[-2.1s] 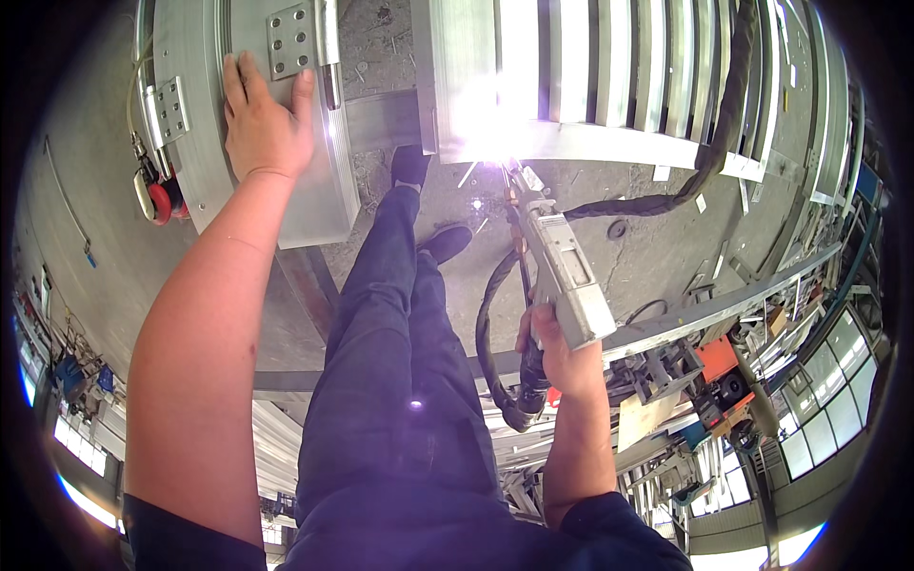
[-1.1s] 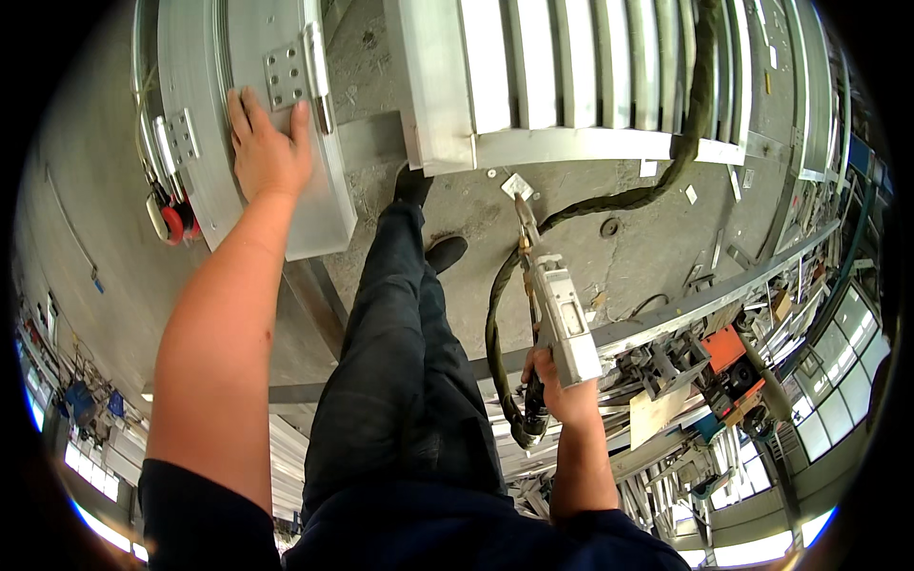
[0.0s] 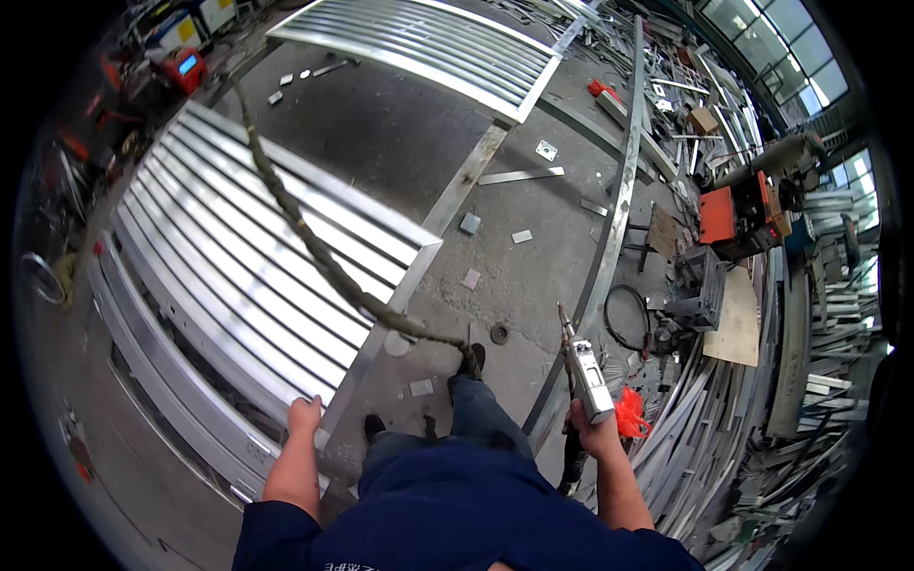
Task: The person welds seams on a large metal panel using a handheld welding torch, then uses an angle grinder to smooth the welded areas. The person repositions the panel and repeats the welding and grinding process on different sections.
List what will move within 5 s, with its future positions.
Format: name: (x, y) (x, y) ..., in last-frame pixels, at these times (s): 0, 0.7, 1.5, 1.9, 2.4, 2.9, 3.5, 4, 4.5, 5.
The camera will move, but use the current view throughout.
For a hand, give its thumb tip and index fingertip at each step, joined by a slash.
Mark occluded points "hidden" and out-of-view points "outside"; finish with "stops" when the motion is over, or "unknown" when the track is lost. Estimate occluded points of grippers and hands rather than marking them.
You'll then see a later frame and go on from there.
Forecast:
silver handheld welding torch: (586, 377) (657, 273) (586, 123) (555, 113) (549, 118) (548, 117) (547, 119) (550, 121) (552, 126) (554, 130)
left hand: (318, 395)/(309, 407) (384, 314)/(372, 328) (446, 154)/(436, 165) (467, 157)/(460, 172) (467, 151)/(461, 163) stops
right hand: (573, 403)/(572, 409) (647, 286)/(641, 295) (583, 129)/(585, 129) (550, 114)/(553, 122) (545, 118)/(547, 129) (542, 117)/(545, 127) (543, 119)/(546, 130) (545, 121)/(548, 131) (546, 126)/(549, 136) (548, 131)/(551, 139)

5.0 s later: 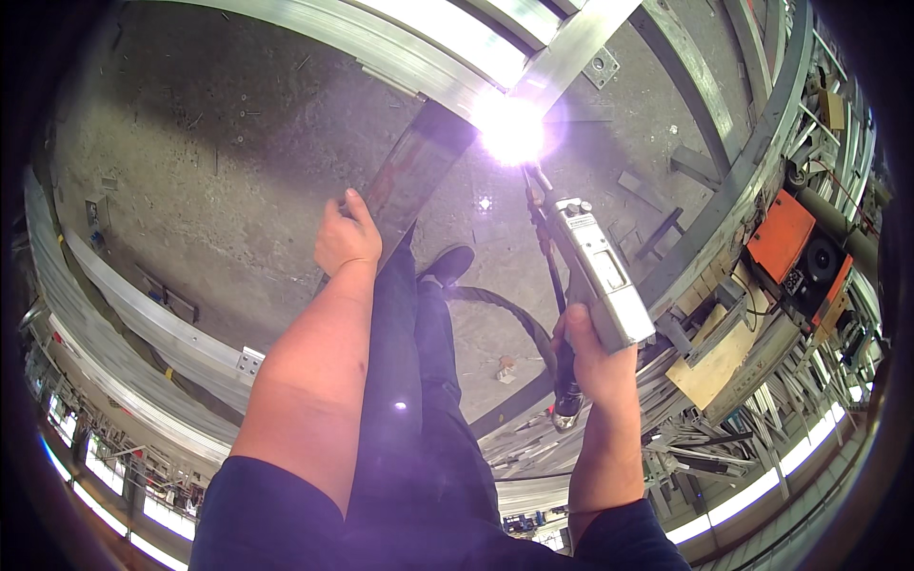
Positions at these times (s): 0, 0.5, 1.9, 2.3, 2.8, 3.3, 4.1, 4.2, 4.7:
silver handheld welding torch: (596, 271) (603, 292) (605, 231) (603, 250) (600, 267) (608, 284) (614, 221) stops
right hand: (562, 306)/(568, 291) (573, 329)/(579, 314) (578, 265)/(575, 261) (569, 286)/(571, 282) (567, 302)/(571, 291) (579, 319)/(580, 312) (585, 258)/(584, 252) stops

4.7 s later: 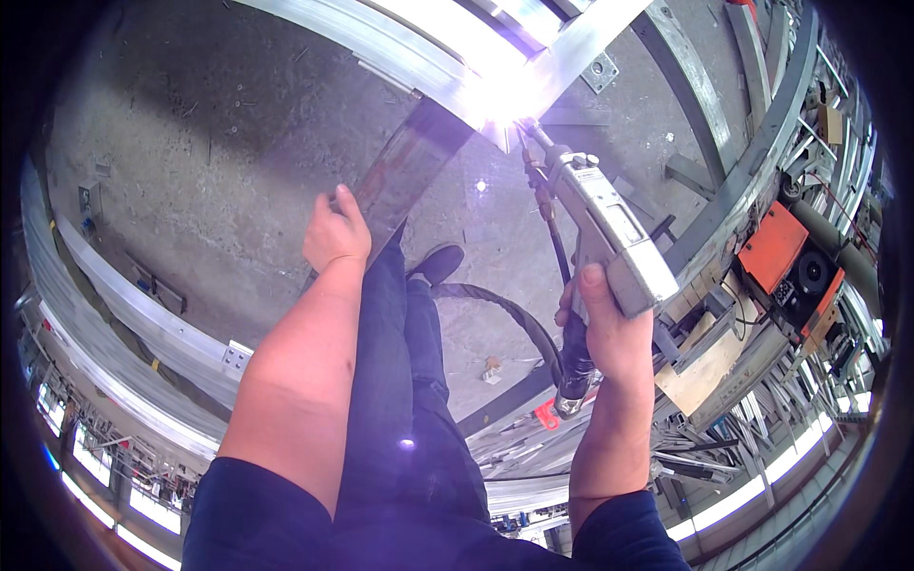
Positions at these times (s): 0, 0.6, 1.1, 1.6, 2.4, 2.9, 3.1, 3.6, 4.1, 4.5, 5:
silver handheld welding torch: (608, 230) (603, 258) (597, 279) (666, 333) (829, 211) (866, 161) hidden hidden hidden hidden hidden
left hand: (343, 188)/(335, 200) (343, 185)/(331, 198) (343, 186)/(328, 197) (336, 189)/(327, 200) (427, 379)/(384, 371) (551, 394)/(532, 408) (587, 275)/(594, 280) (663, 0)/outside outside stops
right hand: (577, 264)/(575, 263) (571, 293)/(569, 291) (566, 315)/(569, 301) (641, 369)/(630, 370) (791, 344)/(782, 346) unknown

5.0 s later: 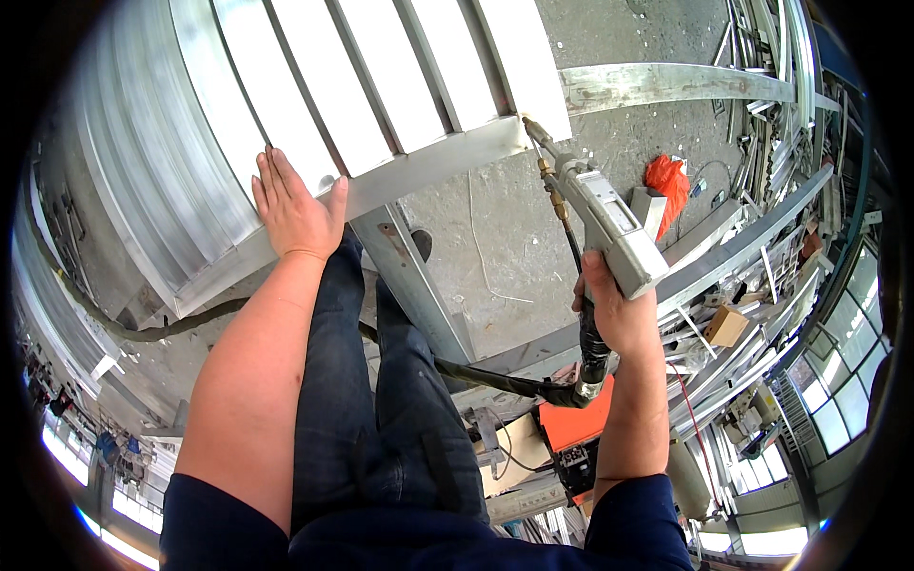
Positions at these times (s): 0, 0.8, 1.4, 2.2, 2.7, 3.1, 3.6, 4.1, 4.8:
silver handheld welding torch: (607, 224) (607, 225) (608, 226) (609, 240) (610, 251) (619, 247) (608, 225) (607, 225) (610, 239)
right hand: (586, 252)/(584, 247) (585, 252)/(586, 248) (586, 249)/(584, 253) (591, 259)/(588, 260) (593, 272)/(590, 267) (598, 278)/(594, 275) (584, 252)/(583, 251) (584, 250)/(583, 253) (585, 264)/(585, 267)

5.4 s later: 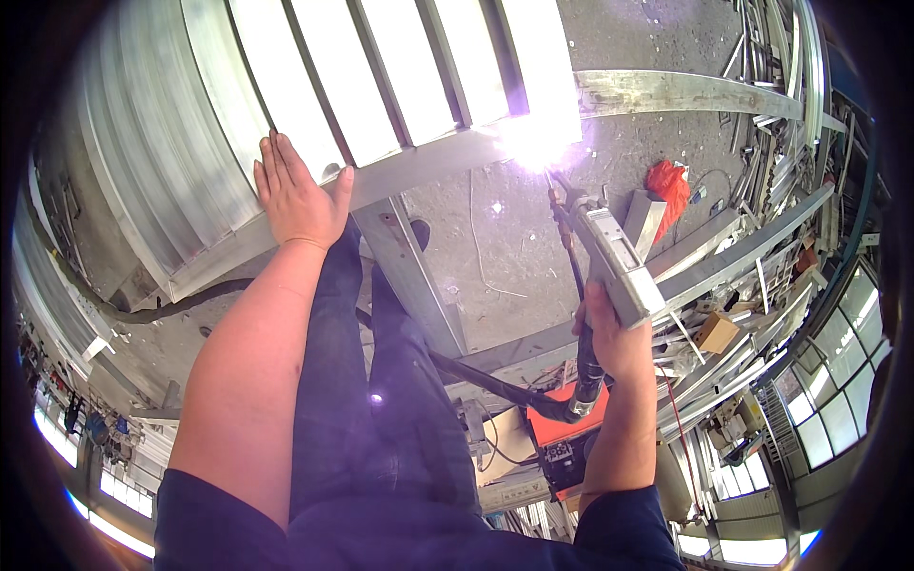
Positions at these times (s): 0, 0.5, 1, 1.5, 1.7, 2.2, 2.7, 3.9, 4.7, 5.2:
silver handheld welding torch: (613, 260) (626, 241) (618, 230) (617, 233) (618, 241) (616, 254) (610, 319) (302, 430) (127, 296) (107, 346)
right hand: (593, 281)/(587, 281) (604, 266)/(598, 266) (593, 255)/(591, 258) (596, 255)/(591, 252) (593, 264)/(589, 268) (596, 275)/(590, 276) (589, 353)/(581, 339) (317, 459)/(338, 454) (156, 340)/(172, 311) (122, 371)/(127, 344)

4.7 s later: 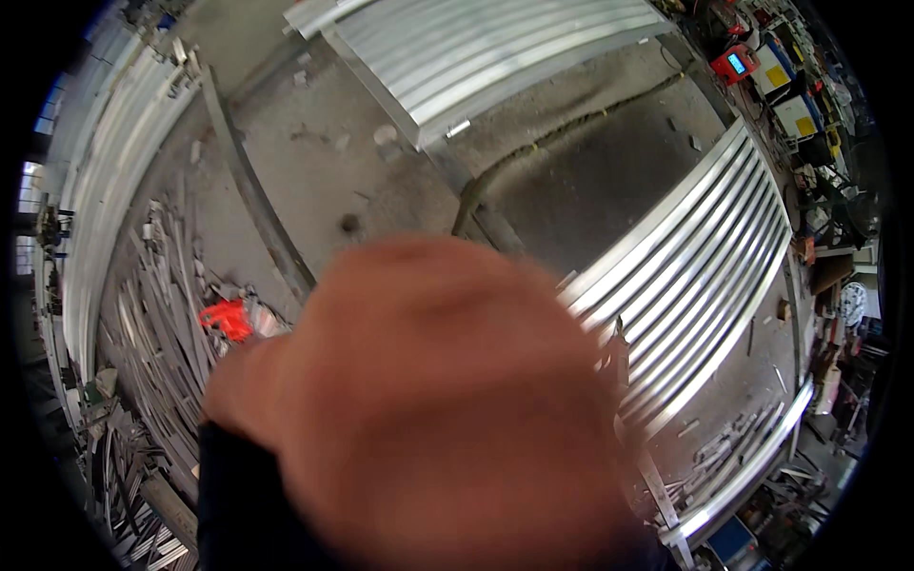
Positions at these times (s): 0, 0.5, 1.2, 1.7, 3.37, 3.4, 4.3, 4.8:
silver handheld welding torch: (618, 357) (614, 350) (648, 270) (702, 256) (801, 141) (801, 142) (785, 114) (792, 114)
left hand: (558, 382)/(560, 349) (338, 120)/(344, 103) (352, 153)/(379, 148) (478, 54)/(470, 53) (667, 14)/(657, 13) (667, 11)/(657, 10) (774, 85)/(770, 85) (770, 97)/(768, 99)
right hand: (600, 371)/(600, 371) (597, 353)/(606, 357) (639, 262)/(631, 278) (694, 246)/(685, 262) (796, 133)/(793, 135) (795, 133)/(793, 136) (783, 103)/(784, 111) (788, 102)/(789, 108)

